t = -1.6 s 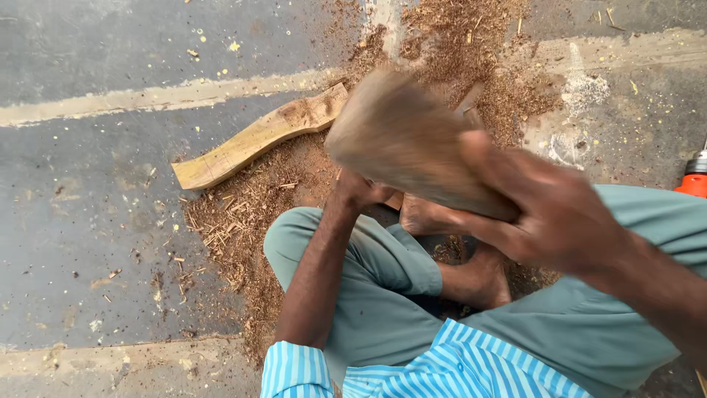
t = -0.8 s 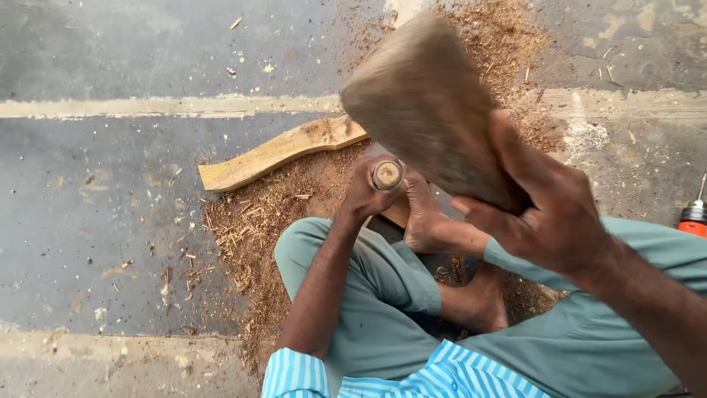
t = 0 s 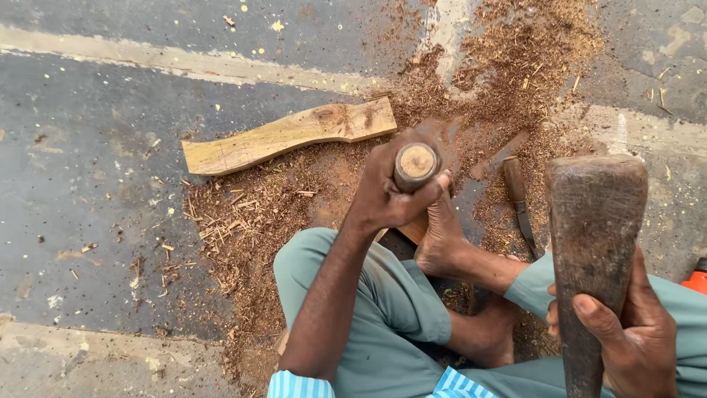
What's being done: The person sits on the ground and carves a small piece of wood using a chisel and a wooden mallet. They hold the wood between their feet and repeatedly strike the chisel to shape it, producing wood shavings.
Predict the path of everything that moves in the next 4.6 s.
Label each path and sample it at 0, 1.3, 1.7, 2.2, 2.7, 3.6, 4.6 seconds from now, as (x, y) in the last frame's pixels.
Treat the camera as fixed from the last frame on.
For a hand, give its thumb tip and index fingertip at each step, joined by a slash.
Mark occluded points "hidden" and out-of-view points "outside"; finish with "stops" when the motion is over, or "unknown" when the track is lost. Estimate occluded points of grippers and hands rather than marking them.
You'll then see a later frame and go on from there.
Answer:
wooden mallet: (591, 249) (558, 137) (567, 180) (688, 160) (474, 206) (646, 159) outside
wide chisel with teal blade: (414, 166) (437, 193) (421, 198) (456, 191) (447, 183) (431, 169) (446, 175)
left hand: (450, 175)/(439, 155) (465, 202)/(458, 174) (457, 207)/(445, 195) (477, 204)/(466, 188) (452, 210)/(446, 164) (459, 189)/(447, 168) (470, 194)/(460, 170)
right hand: (581, 298)/(600, 246) (533, 259)/(556, 145) (603, 279)/(656, 181) (693, 268)/(649, 232) (515, 282)/(523, 178) (516, 262)/(558, 155) (566, 270)/(554, 246)

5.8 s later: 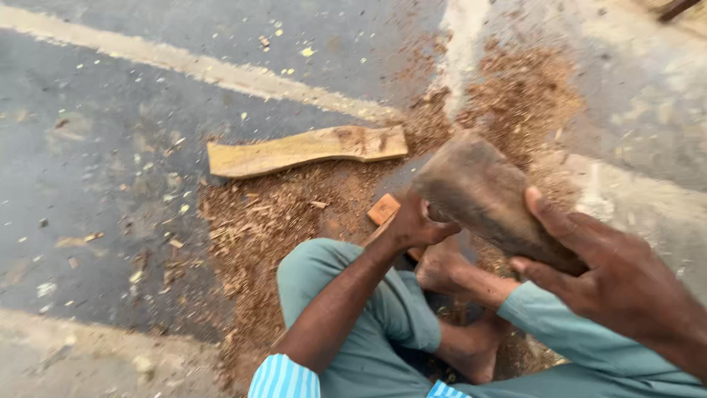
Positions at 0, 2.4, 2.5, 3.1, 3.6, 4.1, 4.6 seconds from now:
wooden mallet: (492, 201) hidden hidden hidden (506, 227) (550, 220) (640, 244)
wide chisel with teal blade: (435, 211) hidden hidden hidden (378, 188) (415, 189) (435, 210)

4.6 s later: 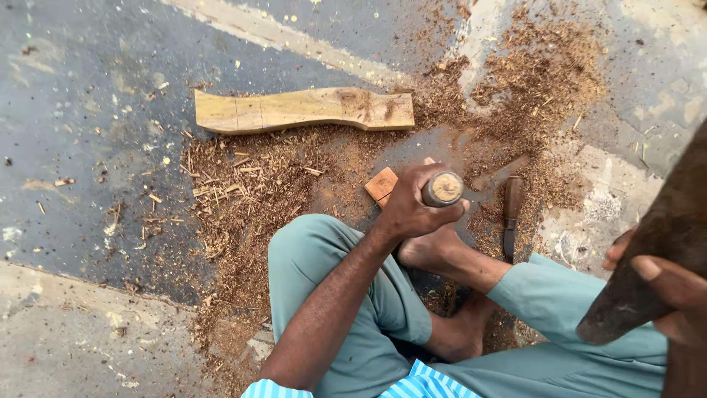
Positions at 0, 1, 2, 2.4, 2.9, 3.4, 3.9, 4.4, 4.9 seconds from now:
wooden mallet: (657, 249) (517, 185) (500, 214) (500, 214) (499, 223) (658, 238) (457, 183) (520, 248) (505, 260)
wide chisel with teal blade: (442, 189) (426, 191) (285, 186) (308, 171) stops
narrow chisel with dark blade: (511, 218) hidden (504, 198) (436, 158) (409, 163) (430, 183) (421, 163) (408, 136) (378, 161)
left hand: (468, 207)/(453, 197) (448, 206)/(449, 179) (354, 148)/(345, 126) (492, 145)/(485, 126) (455, 170)/(437, 170) (462, 191)/(449, 183) (434, 208)/(427, 187) (450, 145)/(438, 139) (413, 157)/(401, 157)
right hand: (620, 256)/(606, 241) (536, 249)/(567, 157) (488, 208)/(488, 204) (464, 204)/(460, 192) (487, 230)/(504, 200) (649, 206)/(686, 150) (478, 242)/(502, 160) (493, 269)/(509, 248) (483, 285)/(499, 257)

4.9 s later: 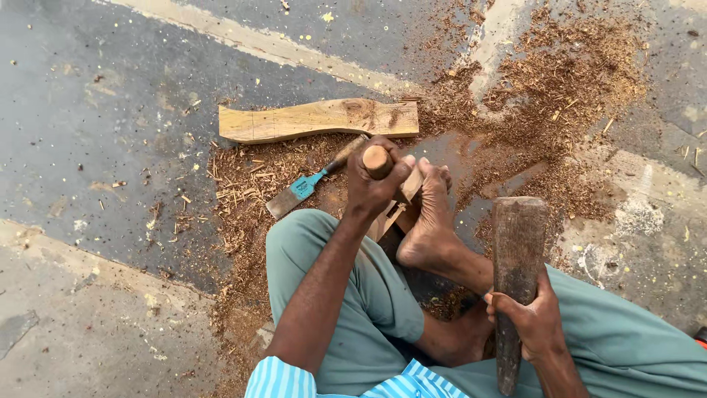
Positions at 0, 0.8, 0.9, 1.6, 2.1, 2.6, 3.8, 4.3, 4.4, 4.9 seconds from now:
wooden mallet: (516, 271) (458, 200) (463, 168) (532, 247) (535, 261) (543, 259) (578, 103) (516, 163) (524, 191) (550, 237)
narrow chisel with dark blade: (382, 168) (368, 183) (367, 185) (444, 125) (441, 84) (428, 166) (435, 144) (447, 143) (460, 131) (427, 138)
left hand: (409, 164)/(397, 164) (401, 180)/(391, 173) (399, 175)/(390, 167) (465, 128)/(454, 127) (452, 114)/(441, 85) (460, 177)/(437, 171) (454, 158)/(439, 161) (462, 155)/(455, 155) (470, 151)/(461, 154) (462, 149)/(446, 154)
right hand: (492, 296)/(512, 268) (469, 256)/(474, 155) (471, 235)/(508, 134) (500, 265)/(526, 237) (509, 278)/(527, 263) (516, 283)/(535, 266) (525, 175)/(602, 81) (513, 213)/(546, 133) (509, 220)/(543, 164) (528, 262)/(542, 238)

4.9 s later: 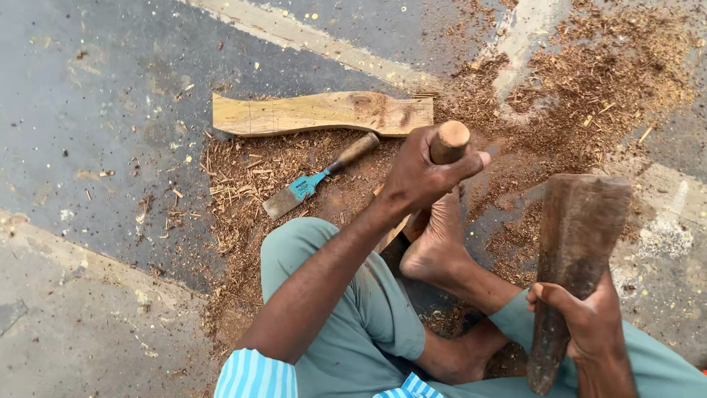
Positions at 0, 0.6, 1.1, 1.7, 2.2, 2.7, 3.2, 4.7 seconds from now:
wooden mallet: (572, 260) (569, 162) (564, 201) (563, 288) (354, 392) (390, 382) (386, 336) (522, 297)
narrow chisel with dark blade: (446, 147) (488, 146) (480, 168) (358, 255) (380, 281) (385, 265) (380, 258) (353, 243)
left hand: (486, 165)/(466, 166) (496, 163)/(490, 154) (511, 176)/(499, 170) (383, 242)/(362, 243) (396, 269)/(385, 273) (400, 256)/(389, 259) (396, 254)/(385, 254) (385, 234)/(371, 235)
right hand: (544, 285)/(561, 258) (605, 188)/(631, 172) (552, 236)/(588, 164) (537, 349)/(544, 305) (387, 248)/(428, 184) (462, 382)/(423, 339) (444, 381)/(398, 357) (381, 237)/(422, 169)

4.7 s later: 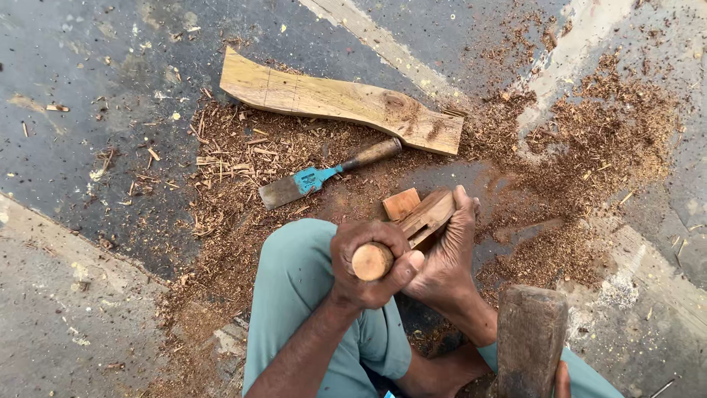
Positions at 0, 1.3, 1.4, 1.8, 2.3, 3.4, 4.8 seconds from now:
wooden mallet: (530, 343) outside (384, 364) (485, 346) (527, 297) (482, 298) (482, 298)
narrow chisel with dark blade: (374, 260) (397, 293) (404, 265) (400, 276) (473, 261) (527, 216) (522, 249)
long brown wood piece with slot: (418, 223) (418, 223) (418, 223) (418, 223) hidden (338, 196) (310, 208)
small orange wood block: (402, 206) (402, 206) (402, 206) (402, 206) (402, 206) (402, 206) (414, 187)
left hand: (413, 258)/(396, 254) (412, 305)/(401, 294) (409, 309)/(398, 296) (419, 284)/(411, 277) (510, 286)/(499, 279) (321, 266)/(301, 217) (298, 286)/(283, 253)
right hand: (391, 253)/(456, 194) (401, 236)/(424, 187) (373, 318)/(410, 257) outside/(552, 374) (535, 293)/(543, 287) (510, 239)/(519, 251) (401, 219)/(434, 170)

